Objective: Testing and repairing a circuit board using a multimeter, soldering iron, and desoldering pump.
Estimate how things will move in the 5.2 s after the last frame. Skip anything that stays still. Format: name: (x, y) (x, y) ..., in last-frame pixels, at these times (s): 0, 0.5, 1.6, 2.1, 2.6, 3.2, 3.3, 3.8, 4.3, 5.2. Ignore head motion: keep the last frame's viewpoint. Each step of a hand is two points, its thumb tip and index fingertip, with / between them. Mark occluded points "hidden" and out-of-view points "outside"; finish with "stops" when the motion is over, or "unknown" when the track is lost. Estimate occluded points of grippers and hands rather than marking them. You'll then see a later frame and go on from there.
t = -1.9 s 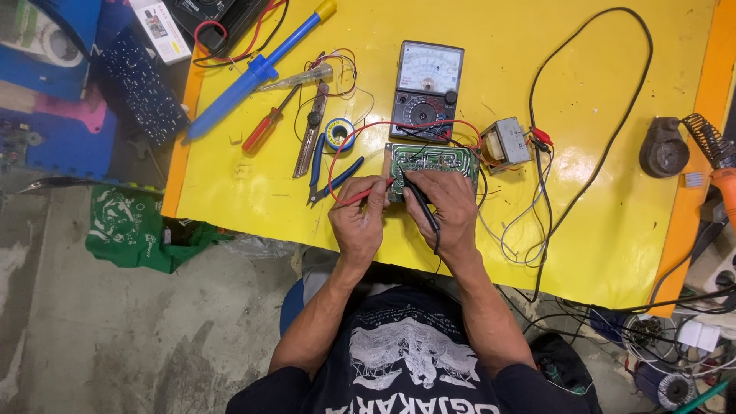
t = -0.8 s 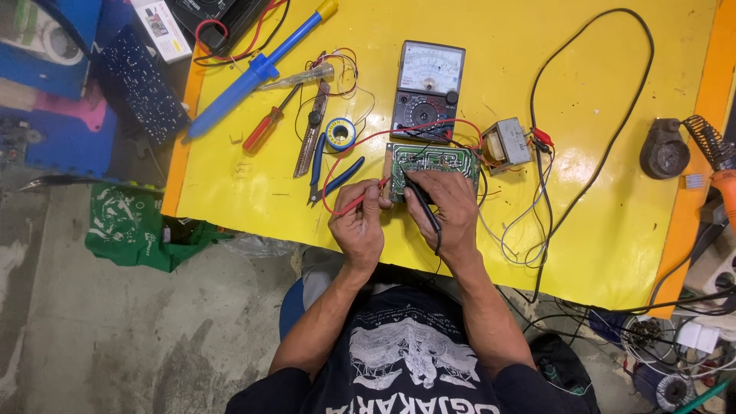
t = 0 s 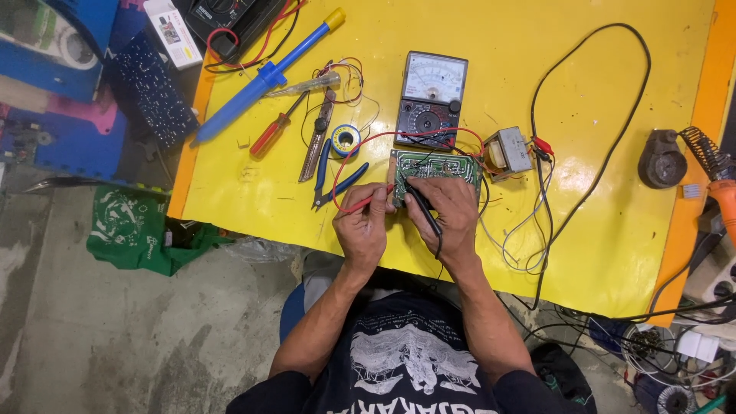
red multimeter probe: (366, 201) (365, 201) (363, 183) (365, 182) (367, 181) (365, 182) (365, 182) (366, 182) (369, 179) (364, 193)
left hand: (381, 190)/(386, 190) (380, 189)/(386, 190) (397, 184)/(396, 177) (396, 184)/(397, 180) (398, 184)/(397, 182) (395, 183)/(394, 180) (396, 183)/(395, 180) (395, 183)/(395, 178) (383, 177)/(394, 164) (386, 188)/(386, 183)
right hand: (408, 195)/(409, 180) (407, 194)/(410, 179) (416, 195)/(418, 183) (415, 196)/(418, 185) (414, 196)/(418, 183) (414, 196)/(417, 184) (414, 196)/(417, 184) (416, 196)/(418, 183) (417, 194)/(426, 178) (410, 194)/(415, 180)

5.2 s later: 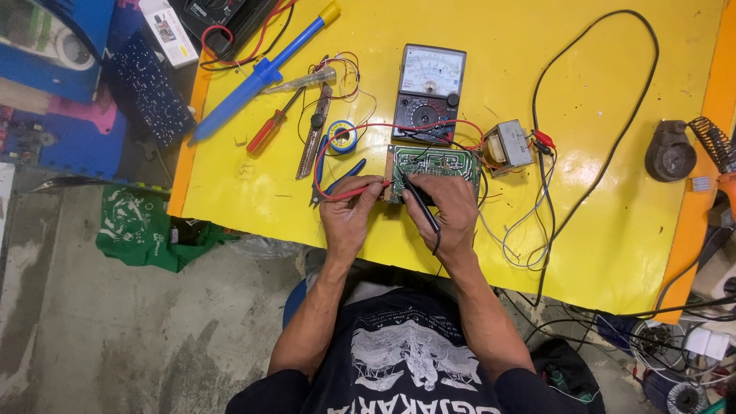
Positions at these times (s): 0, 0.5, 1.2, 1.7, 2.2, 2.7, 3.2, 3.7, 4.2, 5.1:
red multimeter probe: (359, 190) (359, 190) (360, 190) (362, 191) (365, 194) (358, 180) (427, 168) (376, 165) (381, 167) (370, 201)
black multimeter probe: (422, 207) (422, 206) (423, 206) (429, 212) (446, 218) (469, 213) (465, 227) (465, 235) (450, 214) (442, 224)
left hand: (381, 184)/(381, 179) (382, 183)/(382, 180) (381, 182)/(381, 179) (380, 182)/(382, 178) (381, 187)/(383, 183) (370, 167)/(380, 158) (423, 171)/(428, 161) (395, 167)/(398, 160) (405, 165)/(405, 158) (393, 194)/(395, 185)
right hand: (405, 191)/(409, 176) (404, 191)/(409, 177) (405, 191)/(409, 178) (410, 194)/(413, 183) (427, 198)/(432, 190) (453, 189)/(463, 178) (451, 208)/(458, 196) (446, 210)/(446, 198) (430, 185)/(433, 174) (433, 195)/(433, 190)

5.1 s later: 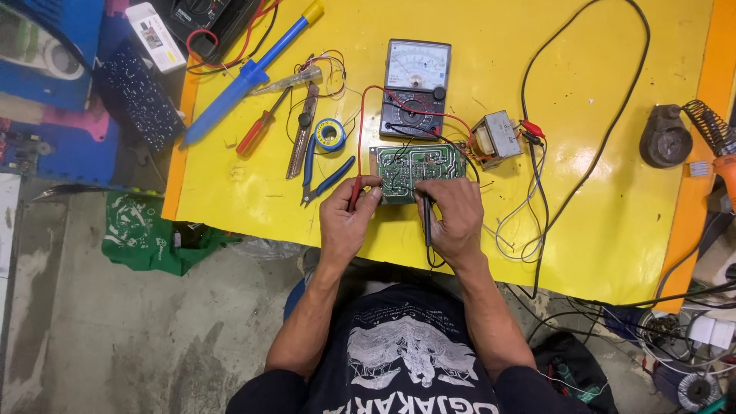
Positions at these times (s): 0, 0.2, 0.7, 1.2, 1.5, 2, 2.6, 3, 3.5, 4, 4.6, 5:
red multimeter probe: (354, 198) (343, 198) (368, 230) (360, 218) (362, 210) stops
black multimeter probe: (428, 219) (428, 214) (419, 262) (428, 234) stops
left hand: (377, 191)/(379, 182) (356, 193)/(370, 193) (372, 226)/(384, 228) (378, 214)/(374, 205) (381, 208)/(377, 198) (380, 206)/(376, 197) (378, 206)/(375, 199) (377, 206)/(375, 199) (379, 206)/(375, 198) (380, 204)/(376, 199) (378, 204)/(376, 199) (374, 201)/(370, 197)
right hand: (418, 190)/(417, 185) (418, 183)/(415, 178) (392, 241)/(392, 235) (409, 218)/(415, 206) (400, 214)/(404, 205) stops

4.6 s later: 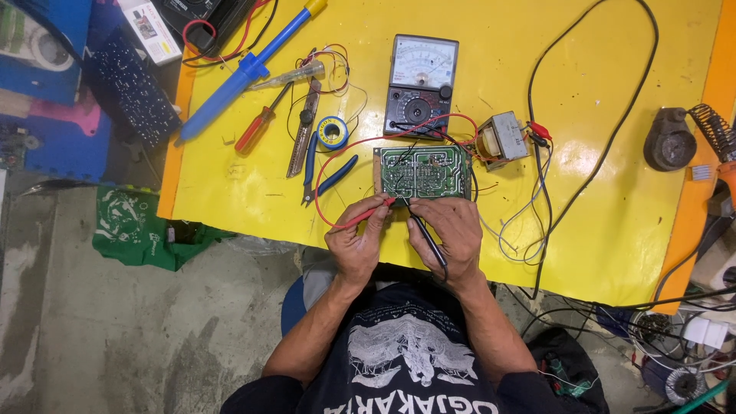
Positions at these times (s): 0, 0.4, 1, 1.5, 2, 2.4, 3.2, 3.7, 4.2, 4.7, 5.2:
red multimeter probe: (369, 213) (365, 211) (377, 205) (371, 210) (376, 206) (366, 201) (367, 195) (371, 182) (374, 186) stops
black multimeter probe: (428, 238) (433, 240) (444, 226) (443, 227) (440, 224) (438, 221) (448, 224) (449, 229) (460, 215) (475, 216) (460, 204)
left hand: (385, 207)/(383, 202) (381, 205)/(377, 200) (399, 199)/(396, 192) (393, 202)/(390, 196) (397, 199)/(395, 194) (382, 195)/(380, 189) (379, 189)/(380, 182) (387, 177)/(388, 179) (393, 183)/(392, 181) stops
right hand: (407, 218)/(409, 209) (412, 219)/(412, 211) (421, 206)/(425, 199) (417, 209)/(421, 200) (415, 207)/(420, 199) (413, 204)/(417, 195) (426, 203)/(430, 193) (427, 211)/(432, 200) (433, 193)/(434, 187) (447, 193)/(443, 192) (428, 184)/(430, 176)

